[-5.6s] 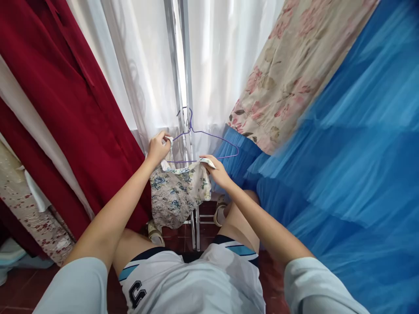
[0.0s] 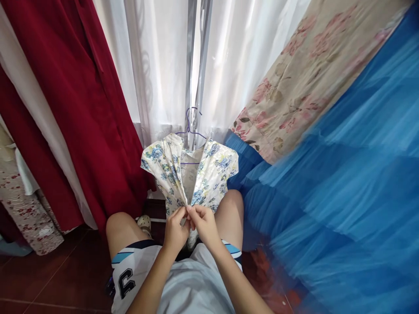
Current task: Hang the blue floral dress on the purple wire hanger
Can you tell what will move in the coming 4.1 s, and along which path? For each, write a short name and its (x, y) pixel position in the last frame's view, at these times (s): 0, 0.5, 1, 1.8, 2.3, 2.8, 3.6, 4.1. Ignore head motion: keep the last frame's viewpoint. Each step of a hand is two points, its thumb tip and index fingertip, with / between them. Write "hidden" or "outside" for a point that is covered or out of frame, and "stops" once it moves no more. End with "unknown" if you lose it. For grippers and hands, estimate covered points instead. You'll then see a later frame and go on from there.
blue floral dress: (187, 183) (186, 182) (190, 186) (183, 199) (188, 217) (203, 190) (192, 181) (191, 194)
left hand: (190, 218)/(191, 223) (197, 219)/(203, 216) (193, 142)/(196, 143) (163, 173)/(165, 175) (203, 183)/(202, 176) (190, 186)/(190, 192) (170, 133)/(167, 134) (154, 149)/(155, 152)
right hand: (188, 207)/(190, 221) (192, 138)/(191, 145) (197, 141)/(194, 150) (202, 194)/(207, 200) (208, 188)/(207, 192) unknown

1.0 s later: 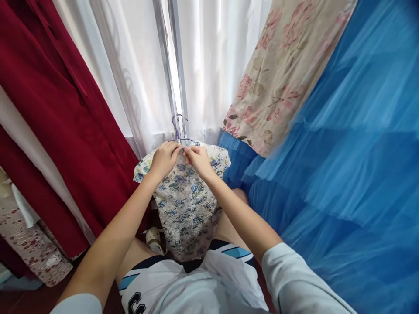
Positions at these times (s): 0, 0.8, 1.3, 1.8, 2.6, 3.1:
blue floral dress: (185, 194) (183, 206) (187, 226) (199, 195) (189, 187) (188, 201)
left hand: (181, 149)/(184, 149) (159, 183)/(161, 185) (196, 188)/(195, 181) (184, 193)/(186, 199) (160, 142)/(158, 144) (145, 161)/(147, 163)
right hand: (185, 147)/(184, 157) (201, 198)/(207, 203) (203, 192)/(203, 196) unknown

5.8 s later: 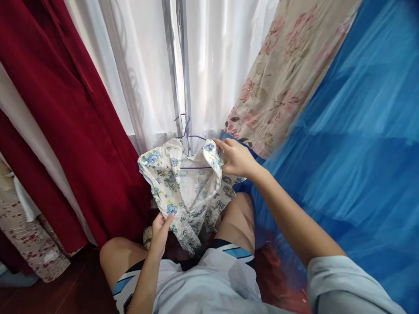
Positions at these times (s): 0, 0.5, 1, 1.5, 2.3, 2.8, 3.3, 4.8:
blue floral dress: (189, 192) (190, 191) (188, 193) (195, 185) (192, 187) (196, 184) (205, 215) (198, 202)
left hand: (173, 215)/(170, 207) (175, 226)/(177, 220) (154, 227)/(149, 221) (202, 235)/(205, 238) (190, 145)/(190, 149) (153, 173)/(155, 174) (206, 185)/(207, 187) (176, 203)/(180, 196)
right hand: (221, 166)/(214, 142) (194, 221)/(195, 227) (194, 229)/(198, 238) (200, 193)/(201, 202) (195, 153)/(196, 158) (204, 173)/(204, 178) unknown

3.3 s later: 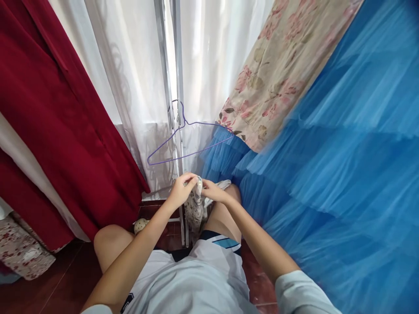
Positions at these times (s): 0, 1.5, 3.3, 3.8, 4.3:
blue floral dress: (196, 208) (188, 195) (188, 180) (185, 173) (182, 182)
purple wire hanger: (187, 140) (187, 140) (187, 140) (173, 136) (179, 133)
left hand: (197, 177)/(199, 179) (166, 196)/(170, 189) (153, 145)/(148, 137) (153, 138)/(157, 139) (134, 150)/(136, 152)

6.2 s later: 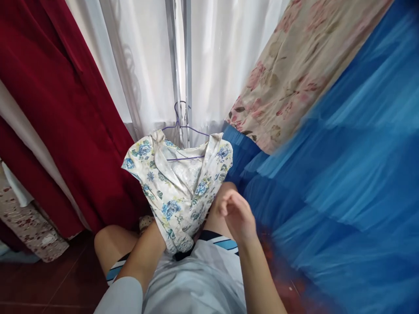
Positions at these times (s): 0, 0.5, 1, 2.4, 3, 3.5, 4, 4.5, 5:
blue floral dress: hidden (174, 177) (172, 176) (180, 168) (182, 170) (179, 170) (176, 163) (176, 166) (189, 174)
right hand: (232, 193)/(224, 199) (185, 197)/(187, 205) (185, 193)/(186, 200) (187, 147)/(186, 155) (184, 144)/(182, 149) (182, 147)/(185, 153) (175, 158)/(175, 161) (172, 150)/(176, 157) (194, 176)/(197, 181)

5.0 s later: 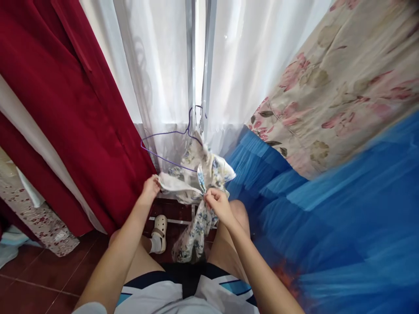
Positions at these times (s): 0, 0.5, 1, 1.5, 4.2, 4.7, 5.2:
blue floral dress: (200, 192) (206, 221) (226, 239) (195, 189) (198, 188) (185, 186) (188, 192)
purple wire hanger: (180, 147) (180, 147) (180, 147) (180, 147) (221, 152) (206, 151) (204, 155)
left hand: (157, 173)/(156, 177) (194, 218)/(196, 225) (201, 250)/(201, 239) (159, 202)/(161, 201) unknown
right hand: (205, 197)/(210, 204) (190, 259)/(186, 231) (237, 218)/(249, 223) (210, 149)/(207, 153) (247, 182)/(268, 152) (236, 179)/(252, 148) (242, 194)/(253, 182)

